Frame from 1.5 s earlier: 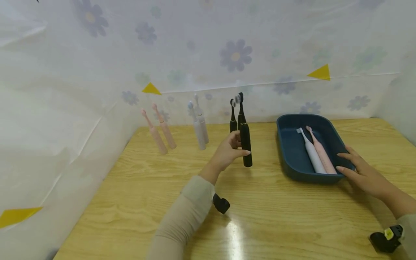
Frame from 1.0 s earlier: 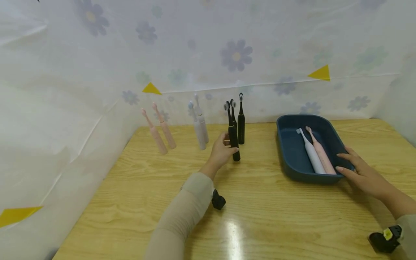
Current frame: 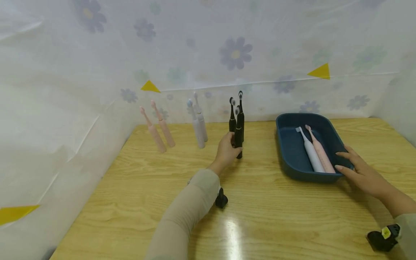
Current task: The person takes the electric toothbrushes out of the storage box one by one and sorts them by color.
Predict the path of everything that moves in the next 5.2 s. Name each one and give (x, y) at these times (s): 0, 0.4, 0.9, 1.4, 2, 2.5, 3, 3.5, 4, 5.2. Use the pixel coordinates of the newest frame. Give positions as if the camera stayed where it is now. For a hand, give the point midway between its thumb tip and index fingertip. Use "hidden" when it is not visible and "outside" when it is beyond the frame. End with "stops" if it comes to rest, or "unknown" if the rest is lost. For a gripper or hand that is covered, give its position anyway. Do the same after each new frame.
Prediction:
left hand: (243, 142) (242, 141) (237, 138) (244, 140) (268, 141) (292, 144) (303, 141) (314, 137) (318, 142) (320, 155)

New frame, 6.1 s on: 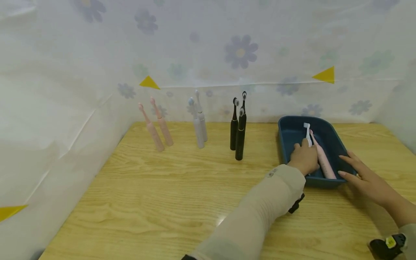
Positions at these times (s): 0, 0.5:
white electric toothbrush: (310, 147) (314, 138)
left hand: (319, 158) (327, 142)

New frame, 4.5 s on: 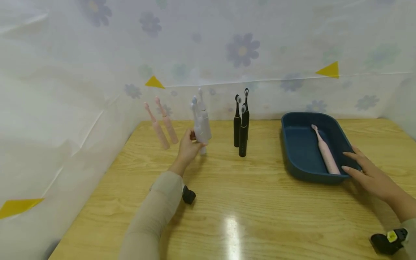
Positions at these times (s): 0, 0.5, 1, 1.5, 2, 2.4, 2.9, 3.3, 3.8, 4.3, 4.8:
left hand: (205, 138) (203, 138) (202, 138) (204, 138) (211, 139) (211, 139) (199, 134) (207, 137) (251, 147) (279, 144) (301, 141)

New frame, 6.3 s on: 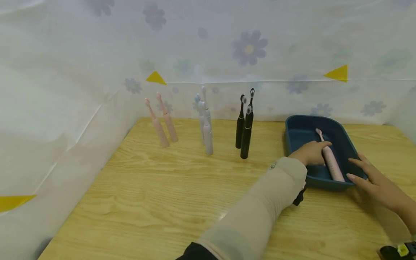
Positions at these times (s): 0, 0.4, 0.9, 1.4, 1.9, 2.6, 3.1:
pink electric toothbrush: (329, 155) (329, 155) (328, 155) (321, 154) (318, 154) (323, 137) (325, 129)
left hand: (332, 155) (339, 158) (340, 163) (332, 163) (330, 162) (335, 140) (334, 131)

